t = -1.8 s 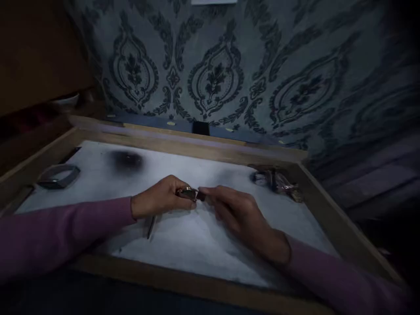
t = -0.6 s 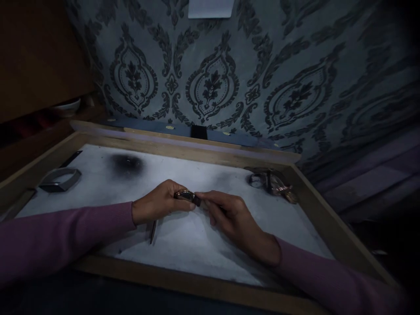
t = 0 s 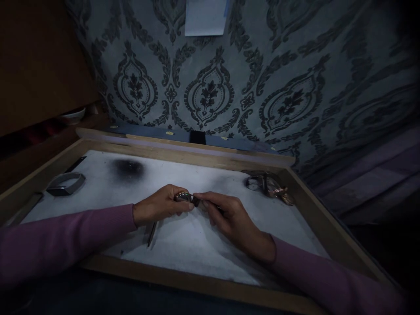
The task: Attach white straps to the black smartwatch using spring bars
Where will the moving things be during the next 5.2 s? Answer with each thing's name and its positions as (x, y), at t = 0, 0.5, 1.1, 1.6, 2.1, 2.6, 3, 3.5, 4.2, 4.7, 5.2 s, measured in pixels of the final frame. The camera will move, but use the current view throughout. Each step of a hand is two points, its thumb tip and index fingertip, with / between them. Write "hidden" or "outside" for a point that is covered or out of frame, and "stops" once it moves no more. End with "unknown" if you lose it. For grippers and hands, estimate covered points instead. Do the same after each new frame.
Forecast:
left hand: (197, 208)/(184, 210) (197, 207)/(186, 209) (195, 205)/(187, 207) stops
right hand: (204, 202)/(189, 198) (202, 202)/(187, 198) (204, 200)/(190, 197) (204, 199)/(189, 195) (206, 203)/(189, 195) (203, 201)/(188, 194) (201, 197)/(189, 198) (200, 198)/(188, 196) (201, 205)/(185, 198) (201, 206)/(184, 201) (203, 194)/(203, 201)

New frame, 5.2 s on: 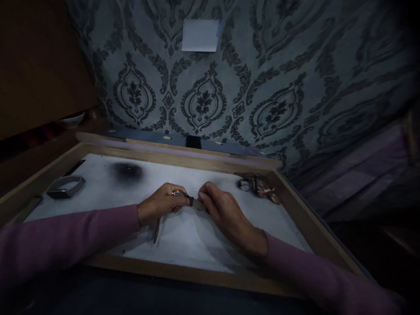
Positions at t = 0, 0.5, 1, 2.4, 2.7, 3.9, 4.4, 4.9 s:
right hand: (200, 195)/(200, 201) (192, 194)/(189, 201) (190, 192)/(189, 200) (192, 193)/(193, 204) (191, 193)/(193, 205) (191, 194)/(192, 204) (192, 196)/(185, 200) (191, 197)/(185, 201)

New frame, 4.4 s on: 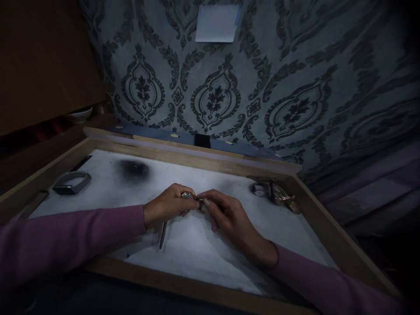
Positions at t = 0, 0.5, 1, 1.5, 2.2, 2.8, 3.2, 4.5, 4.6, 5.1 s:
left hand: (202, 204)/(195, 209) (201, 206)/(195, 210) (200, 208)/(196, 211) (202, 210)/(195, 212) (202, 211)/(195, 215) (203, 212)/(197, 217) (203, 213)/(197, 218) (207, 208)/(195, 212) stops
right hand: (202, 200)/(195, 203) (202, 201)/(194, 205) (202, 203)/(193, 209) (202, 205)/(194, 212) (203, 206)/(198, 215) (202, 204)/(198, 214) stops

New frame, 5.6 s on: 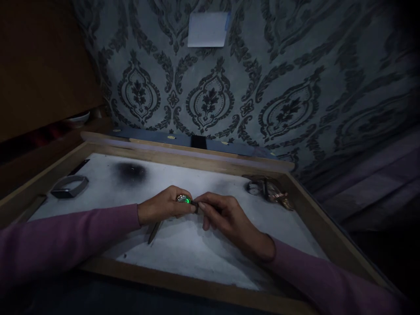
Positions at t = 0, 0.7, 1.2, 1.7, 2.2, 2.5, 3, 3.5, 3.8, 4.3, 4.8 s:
right hand: (197, 203)/(191, 210) (196, 203)/(191, 210) (195, 204)/(192, 212) (196, 204)/(195, 214) (196, 206)/(193, 215) (195, 205)/(194, 215) (194, 206)/(193, 216) (195, 205)/(192, 214) (196, 205)/(193, 213) (199, 201)/(195, 209) (198, 203)/(195, 201)

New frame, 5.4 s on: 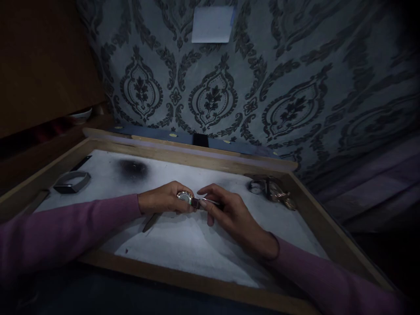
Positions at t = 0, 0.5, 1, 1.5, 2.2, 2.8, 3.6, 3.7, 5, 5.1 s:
wristwatch with brown strap: (186, 199) (186, 198) (187, 200) (188, 203) (188, 186) (189, 190) (191, 196) (190, 191) (196, 184) (193, 185)
left hand: (194, 212)/(195, 210) (194, 212)/(191, 206) (191, 211)/(194, 206) (192, 211)/(193, 206) (184, 188)/(186, 189) (179, 189)/(180, 189) (188, 200)/(185, 195) (189, 194)/(183, 189) (201, 175)/(192, 179) (194, 168)/(182, 174)
right hand: (200, 200)/(197, 198) (202, 194)/(202, 198) (203, 191)/(205, 193) (204, 188)/(207, 192) (203, 192)/(199, 195) (203, 199)/(203, 203) (207, 194)/(208, 200) (209, 191)/(211, 198) (206, 193)/(201, 193) (210, 192)/(204, 194)

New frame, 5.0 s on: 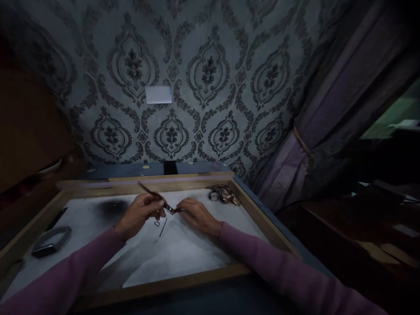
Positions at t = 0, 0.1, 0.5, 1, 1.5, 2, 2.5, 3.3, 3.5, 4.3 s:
wristwatch with brown strap: (169, 208) (168, 209) (162, 211) (166, 219) (165, 228) (163, 232) (164, 227) stops
left hand: (168, 202)/(165, 206) (164, 199)/(158, 204) (157, 199)/(155, 201) (161, 211)/(160, 214) (166, 217)/(167, 218) (166, 212)/(160, 224) (166, 216)/(162, 227) (168, 212)/(167, 215) (170, 214)/(172, 213) (167, 217)/(163, 219)
right hand: (180, 213)/(176, 214) (181, 211)/(178, 214) (179, 209)/(180, 213) (176, 208)/(176, 205) (175, 207)/(178, 203) (172, 212)/(165, 209) (172, 216)/(165, 210) (169, 217)/(163, 217) (169, 215)/(168, 221) (171, 212)/(174, 218)

